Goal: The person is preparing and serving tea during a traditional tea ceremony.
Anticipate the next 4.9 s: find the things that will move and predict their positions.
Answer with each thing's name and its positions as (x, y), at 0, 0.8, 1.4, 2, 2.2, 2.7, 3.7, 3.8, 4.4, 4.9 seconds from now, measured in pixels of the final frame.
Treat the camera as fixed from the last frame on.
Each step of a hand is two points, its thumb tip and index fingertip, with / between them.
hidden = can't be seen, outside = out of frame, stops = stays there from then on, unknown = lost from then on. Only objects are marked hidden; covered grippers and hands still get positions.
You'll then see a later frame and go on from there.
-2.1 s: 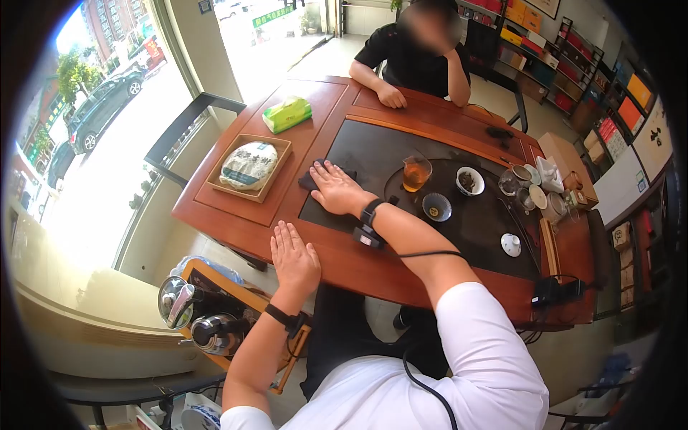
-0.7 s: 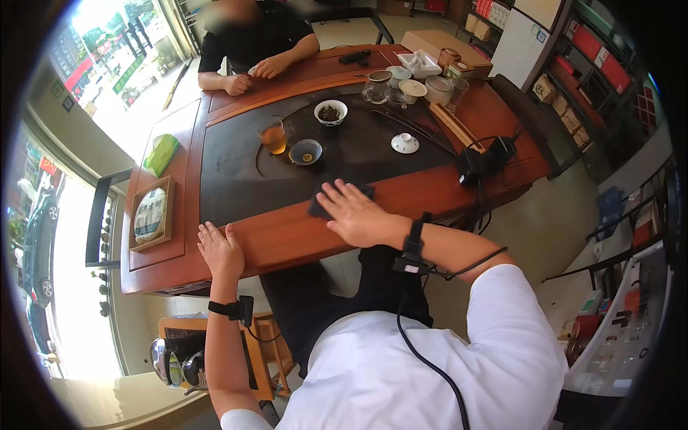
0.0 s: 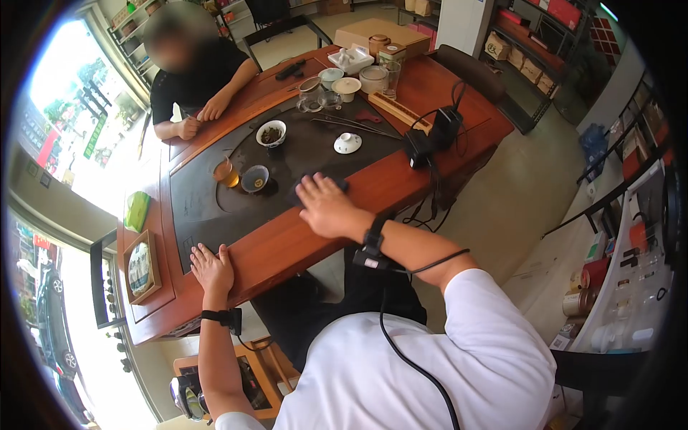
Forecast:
dark blue tea cloth: (320, 190) (315, 204) stops
glass tea pitcher: (226, 173) (226, 173) (221, 170) (220, 169) (221, 166) (223, 161) (223, 162) (224, 160) (228, 132) (234, 125)
right hand: (304, 213)/(301, 186) (277, 188)/(272, 162) (222, 186)/(222, 156) (219, 181)/(219, 157) (219, 178)/(220, 155) (223, 175)/(222, 151) (222, 175)/(222, 151) (221, 173)/(222, 150) (220, 140)/(227, 119) (223, 131)/(232, 110)

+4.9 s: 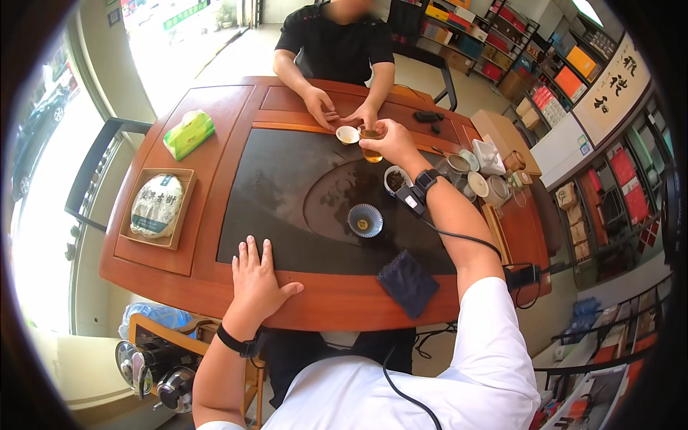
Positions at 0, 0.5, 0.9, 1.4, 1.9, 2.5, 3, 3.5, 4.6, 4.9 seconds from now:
glass tea pitcher: (372, 144) (369, 141) (369, 142) (372, 142) (371, 142) (391, 165) (396, 222) (394, 214) (367, 172) (336, 182)
right hand: (362, 143)/(378, 126) (360, 145)/(372, 127) (360, 145)/(372, 129) (363, 144)/(376, 134) (362, 144)/(376, 133) (387, 170)/(397, 143) (397, 239)/(397, 207) (397, 232)/(397, 200) (361, 180)/(376, 152) (332, 193)/(345, 164)

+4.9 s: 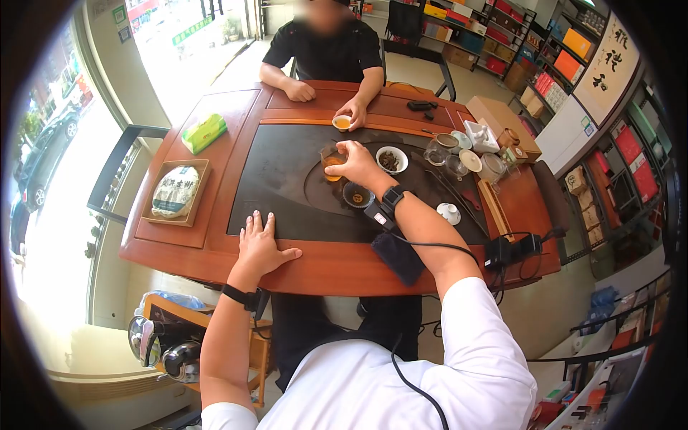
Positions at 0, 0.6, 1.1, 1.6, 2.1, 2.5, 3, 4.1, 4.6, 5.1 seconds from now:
white gaiwan bowl with tea leaves: (391, 160) (391, 160) (391, 160) (391, 160) (395, 161) (416, 177) stops
small red squeegee: (470, 200) (470, 200) (470, 200) (470, 200) (470, 200) (470, 200) (470, 200) (421, 144) (396, 133) (376, 136)
right hand: (327, 170)/(339, 146) (378, 168)/(382, 155) (423, 223)/(430, 214) (418, 193)/(428, 181) (389, 173)/(414, 143) (409, 188)/(433, 162) (428, 214)/(432, 211) (427, 138)/(428, 137) (398, 127)/(399, 127) (380, 132)/(378, 131)

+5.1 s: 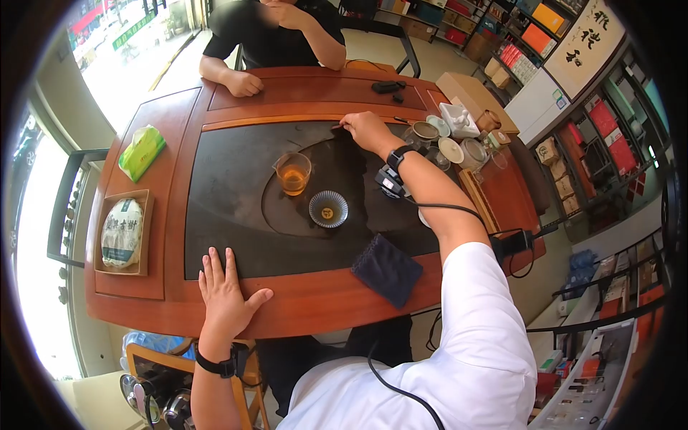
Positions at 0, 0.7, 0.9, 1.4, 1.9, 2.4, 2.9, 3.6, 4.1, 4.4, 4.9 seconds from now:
small red squeegee: (340, 130) (348, 132) (362, 123) (355, 147) (340, 143) (325, 139) (329, 150) (335, 166) (332, 181) (342, 156) (337, 160)
right hand: (345, 126)/(343, 125) (354, 128)/(352, 127) (361, 122)/(359, 120) (360, 137)/(359, 132) (378, 119)/(379, 119) (334, 132)/(334, 133) (364, 143)/(363, 142) (343, 164)/(342, 163) (342, 174)/(339, 174) (351, 159)/(349, 160) (347, 160)/(346, 159)

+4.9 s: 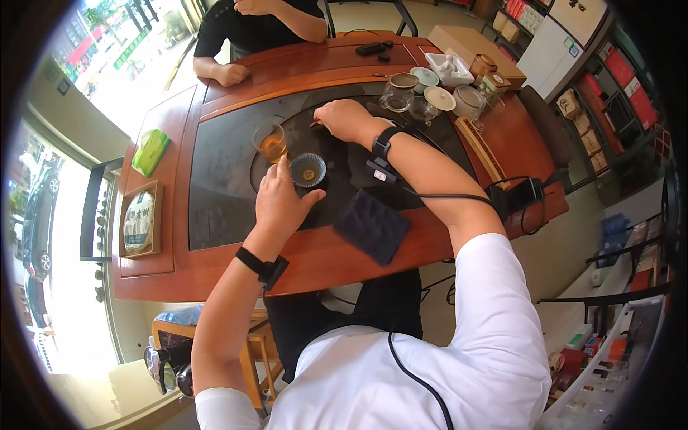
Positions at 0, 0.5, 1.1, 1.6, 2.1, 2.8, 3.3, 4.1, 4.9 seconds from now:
blue striped teacup: (307, 170) (306, 170) (278, 186) (278, 190) (288, 183) (294, 184) (298, 179) stops
small red squeegee: (315, 124) (315, 131) (307, 136) (301, 172) (327, 173) hidden hidden (377, 186) hidden
left hand: (318, 195)/(280, 157) (320, 184)/(290, 142) (290, 200)/(259, 159) (290, 205)/(259, 163) (301, 199)/(273, 156) (305, 200)/(278, 157) (310, 193)/(284, 153) (315, 186)/(286, 149) (242, 234)/(213, 217)
right hand: (323, 122)/(323, 121) (324, 134)/(320, 133) (314, 137)/(310, 137) (312, 173)/(307, 173) (338, 174)/(334, 171) (323, 156)/(319, 156) (339, 139)/(340, 140) (388, 196)/(388, 193) (302, 198)/(314, 149)

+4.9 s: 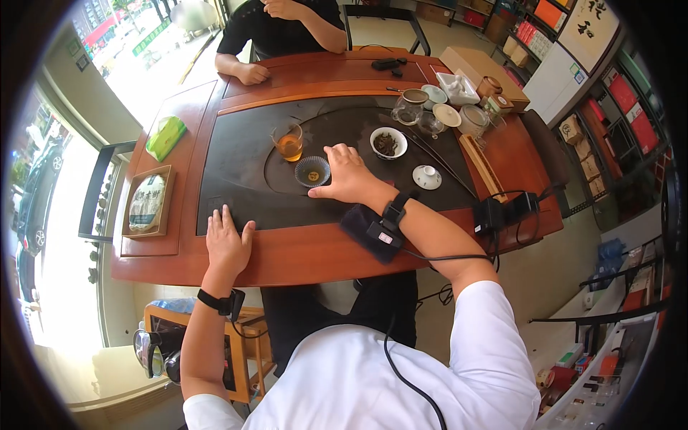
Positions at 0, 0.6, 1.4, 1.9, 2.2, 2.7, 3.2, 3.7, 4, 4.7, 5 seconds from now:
blue striped teacup: (313, 172) (313, 172) (323, 202) (330, 263) (284, 275) (315, 271) (342, 267) (332, 146) (324, 169) stops
right hand: (314, 194)/(328, 150) (310, 191)/(319, 154) (342, 245)/(308, 169) (331, 297)/(289, 223) (330, 293)/(295, 222) (349, 299)/(300, 212) (366, 269)/(305, 180) (337, 181)/(330, 126) (322, 190)/(326, 152) stops

